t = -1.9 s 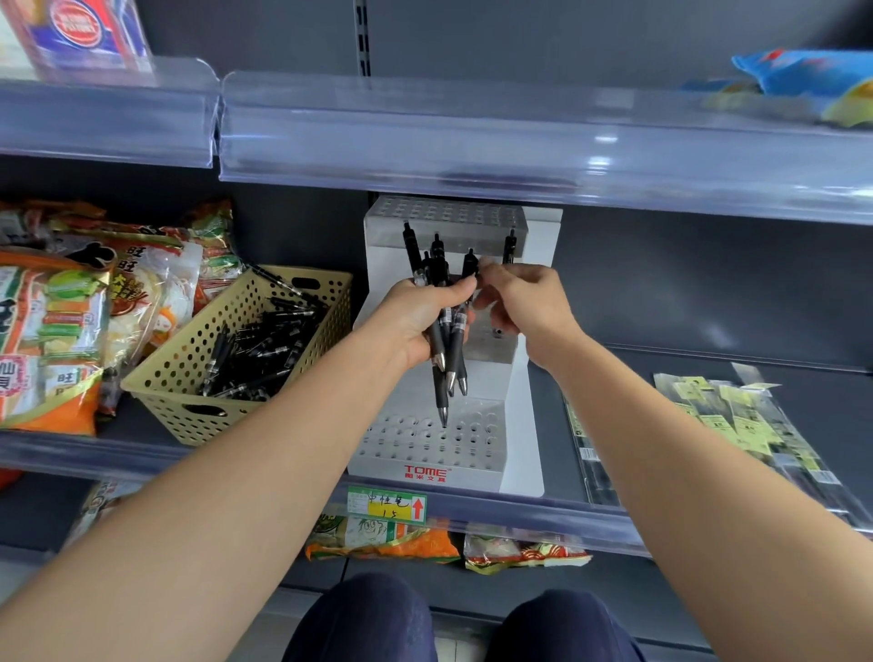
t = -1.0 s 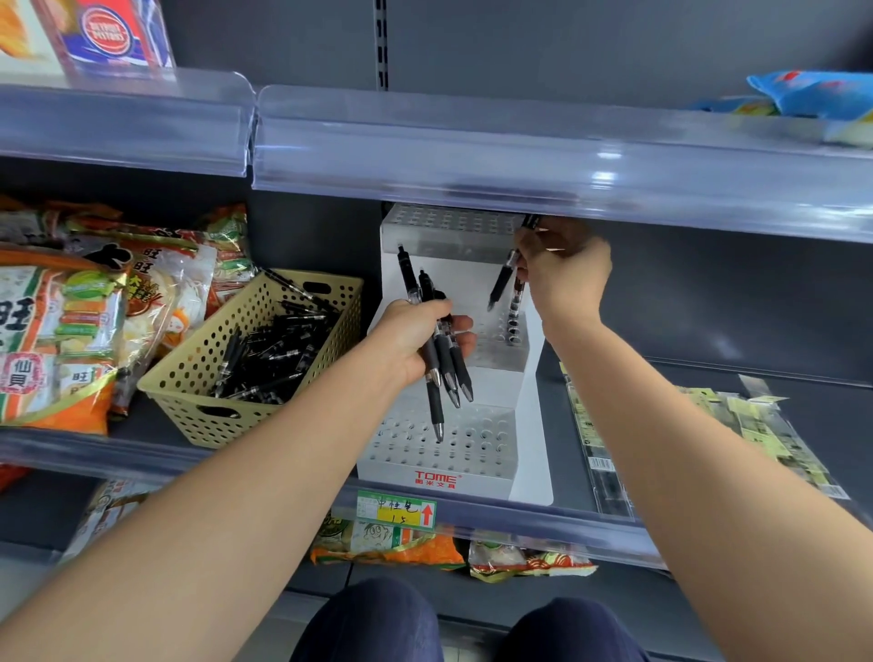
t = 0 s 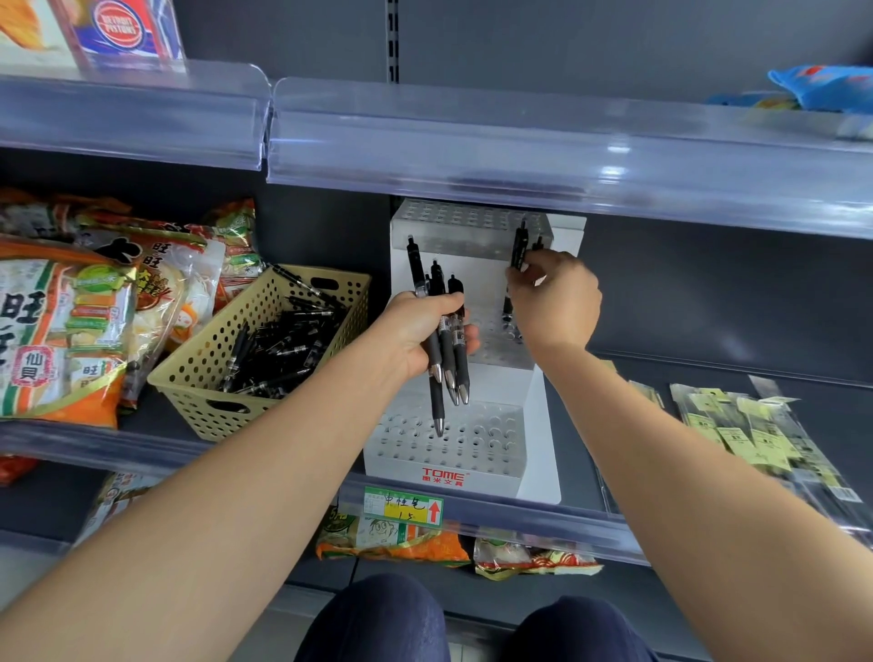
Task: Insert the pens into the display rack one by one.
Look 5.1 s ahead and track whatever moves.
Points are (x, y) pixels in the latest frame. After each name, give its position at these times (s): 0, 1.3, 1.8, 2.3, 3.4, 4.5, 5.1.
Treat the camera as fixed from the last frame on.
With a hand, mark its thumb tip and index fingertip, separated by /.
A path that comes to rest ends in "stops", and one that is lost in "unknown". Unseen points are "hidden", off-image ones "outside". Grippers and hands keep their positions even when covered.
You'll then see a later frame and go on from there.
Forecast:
white tiered pen display rack: (472, 358) (472, 358) (472, 358) (472, 358) (472, 365) (471, 390) (470, 387)
small bunch of black pens: (438, 333) (441, 333) (414, 326) (368, 370) (361, 399) (357, 363) (426, 374)
black retractable pen: (514, 280) (530, 316) stops
black retractable pen: hidden (470, 333) (507, 321) (568, 378) (567, 413) (601, 329) (510, 314)
left hand: (467, 302)/(467, 312) (480, 296)/(478, 310) (443, 290)/(438, 300) (376, 340)/(376, 338) (380, 384)/(377, 377) (384, 324)/(372, 328) (461, 340)/(461, 344)
right hand: (520, 265)/(516, 261) (477, 288)/(477, 306) (506, 270)/(501, 281) (560, 353)/(544, 355) (552, 394)/(536, 403) (581, 289)/(593, 298) (509, 285)/(511, 282)

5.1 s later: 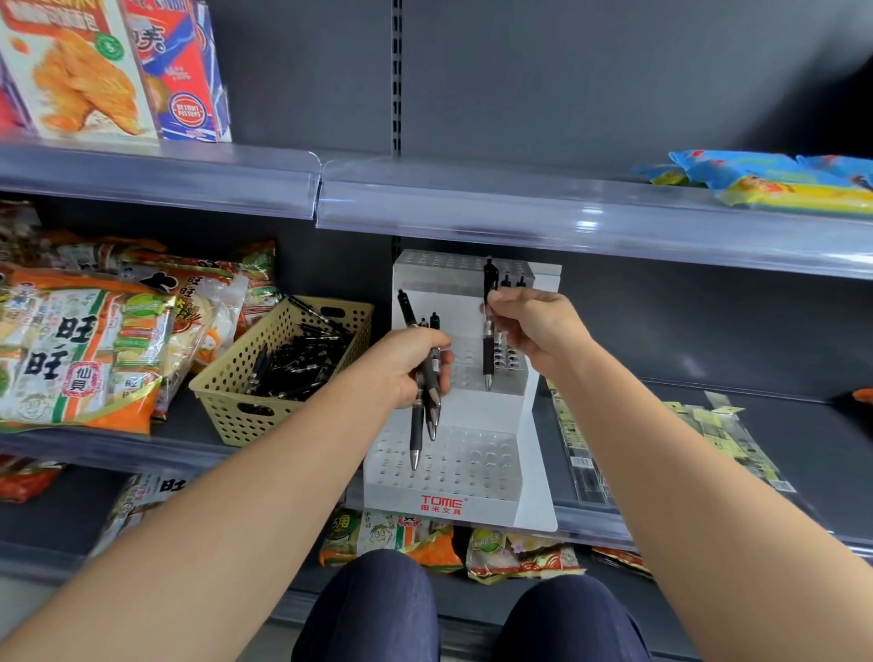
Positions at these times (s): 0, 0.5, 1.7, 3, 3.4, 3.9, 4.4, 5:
black retractable pen: (488, 324) (490, 300) (493, 298) (485, 319) stops
black retractable pen: hidden hidden hidden (439, 362) (448, 351) (468, 309) (480, 301) (485, 296)
left hand: (452, 349)/(452, 351) (461, 338)/(459, 349) (458, 338)/(458, 350) (458, 338)/(456, 344) (454, 330)/(457, 342) (440, 331)/(438, 343) stops
right hand: (488, 304)/(489, 301) (497, 267)/(507, 266) (502, 272)/(504, 272) (452, 310)/(456, 334) (452, 306)/(466, 325) (474, 281)/(483, 294) (485, 272)/(495, 286) (492, 262)/(497, 276)

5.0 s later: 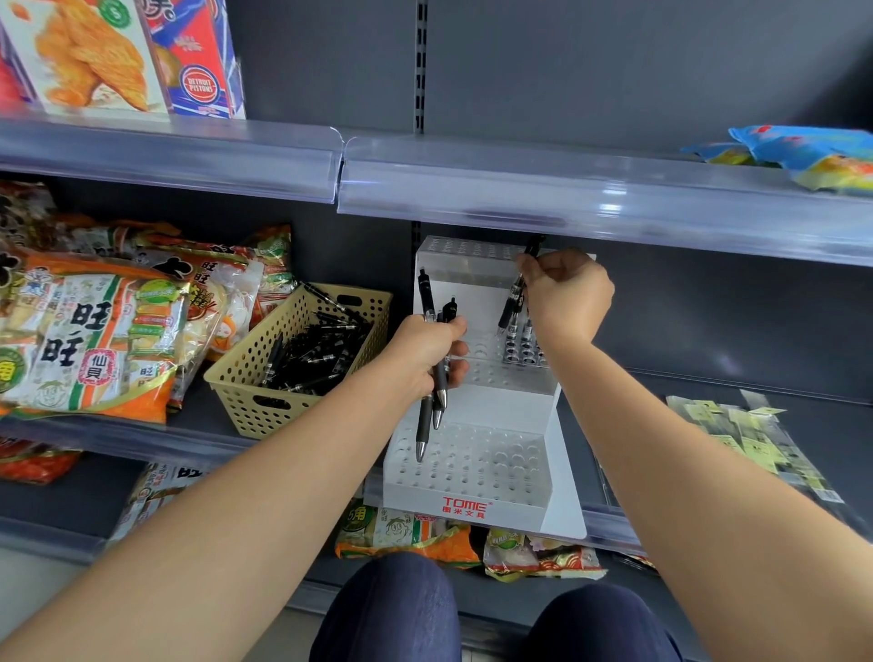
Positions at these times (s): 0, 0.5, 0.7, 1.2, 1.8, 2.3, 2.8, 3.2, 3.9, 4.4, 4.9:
small bunch of black pens: (434, 363) (434, 363) (432, 362) (434, 362) (435, 359) (439, 355) (426, 352) (413, 356) (419, 344) (434, 340) (433, 327)
black retractable pen: (517, 288) (510, 289) (503, 309) stops
black retractable pen: hidden hidden hidden hidden hidden (466, 335) (483, 304) (490, 292) (488, 290) (484, 306) (484, 308)
left hand: (466, 323)/(465, 336) (468, 324)/(467, 335) (466, 323)/(463, 334) (468, 323)/(470, 335) (474, 327)/(475, 336) (481, 330)/(483, 333) (458, 310)/(463, 324) (451, 299)/(444, 326) (437, 301)/(444, 305) (446, 316)/(455, 310) (448, 302)/(455, 294)
right hand: (524, 251)/(529, 266) (513, 270)/(518, 286) (502, 287)/(509, 302) (507, 296)/(510, 315) (486, 297)/(493, 324) (476, 301)/(476, 302) (490, 265)/(489, 283) (499, 240)/(504, 265) (485, 266)/(496, 288) (487, 281)/(497, 310) (487, 283)/(503, 309)

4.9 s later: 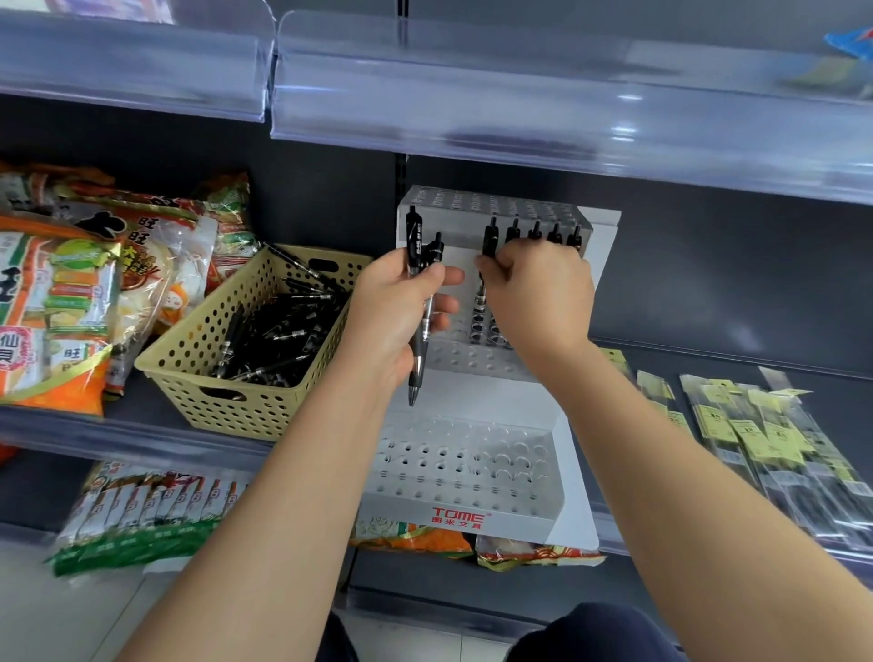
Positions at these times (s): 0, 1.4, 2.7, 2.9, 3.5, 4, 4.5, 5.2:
small bunch of black pens: (420, 303) (382, 270) hidden hidden hidden hidden hidden hidden
black retractable pen: hidden (476, 242) (466, 272) stops
black retractable pen: hidden hidden (417, 268) (419, 269) (451, 234) (448, 264) (448, 270) (449, 272)
left hand: (438, 271)/(447, 260) (399, 259)/(415, 265) (420, 288)/(449, 271) (424, 295)/(456, 276) (386, 280)/(394, 257) (377, 284)/(388, 265) (372, 284)/(383, 266) (289, 332)/(299, 299)
right hand: (488, 247)/(507, 280) (495, 200)/(500, 215) (412, 250)/(421, 273) (419, 259)/(423, 270) (461, 202)/(455, 215) (457, 250)/(456, 272) (457, 266)/(469, 299) (292, 310)/(289, 314)

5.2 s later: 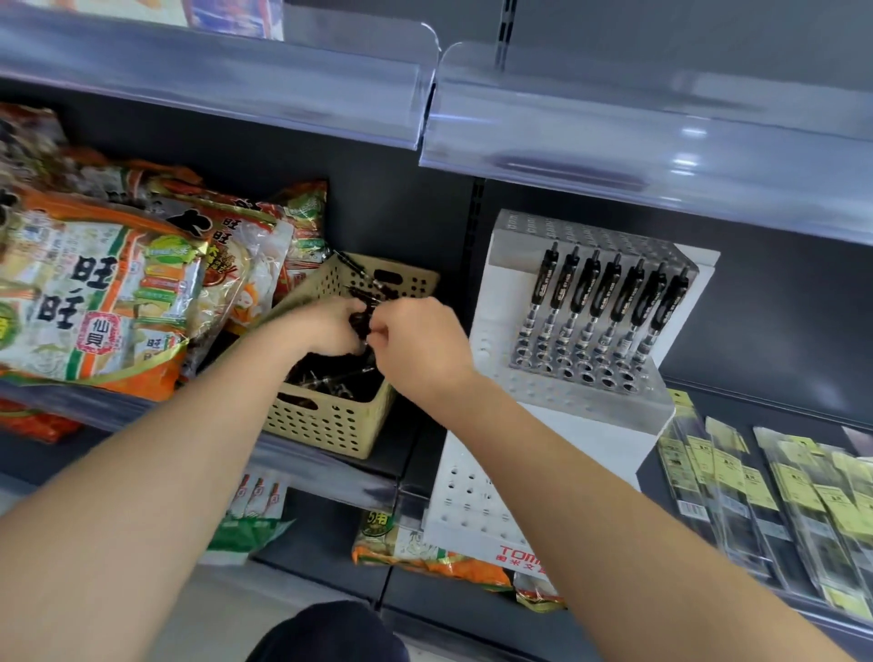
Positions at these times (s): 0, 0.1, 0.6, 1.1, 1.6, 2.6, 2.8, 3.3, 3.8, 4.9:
large bunch of black pens: hidden hidden hidden (358, 329) (345, 328) (357, 291) (355, 292) (331, 302) (352, 313) (341, 354)
left hand: (361, 344)/(371, 311) (363, 386)/(366, 337) (357, 373)/(335, 346) (370, 347)/(357, 331) (377, 330)/(363, 328) (386, 313)/(386, 303) (381, 305)/(388, 294) (364, 298)/(369, 288) (337, 215)/(383, 251) (390, 311)/(390, 313)
right hand: (376, 325)/(371, 328) (371, 355)/(368, 354) (380, 356)/(373, 356) (380, 348)/(372, 347) (384, 352)/(372, 354) (399, 237)/(407, 249) (397, 243)/(404, 264) (427, 216)/(438, 240) (373, 285)/(365, 258) (398, 233)/(390, 262)

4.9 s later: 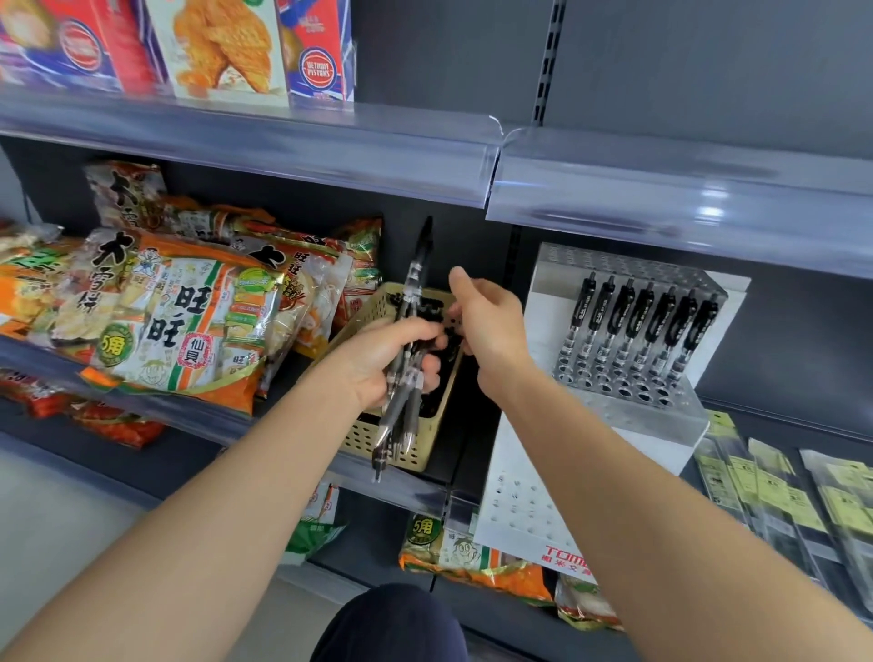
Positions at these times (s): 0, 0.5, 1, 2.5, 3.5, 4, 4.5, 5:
large bunch of black pens: (405, 369) (407, 415) (424, 394) (400, 372) (474, 383) (515, 382) (502, 381) (499, 379)
black retractable pen: hidden hidden hidden (457, 304) (499, 375) (542, 376) (566, 310) (582, 305)
left hand: (446, 332)/(446, 334) (462, 401)/(468, 387) (423, 323)/(449, 327) (378, 326)/(391, 326) (491, 323)/(497, 326) (535, 320)/(522, 322) (514, 318)/(515, 333) (506, 319)/(506, 329)
right hand: (455, 266)/(447, 290) (478, 267)/(514, 301) (437, 325)/(455, 330) (508, 273)/(509, 300) (486, 324)/(493, 324) (535, 333)/(542, 336) (596, 272)/(597, 284) (605, 254)/(614, 271)

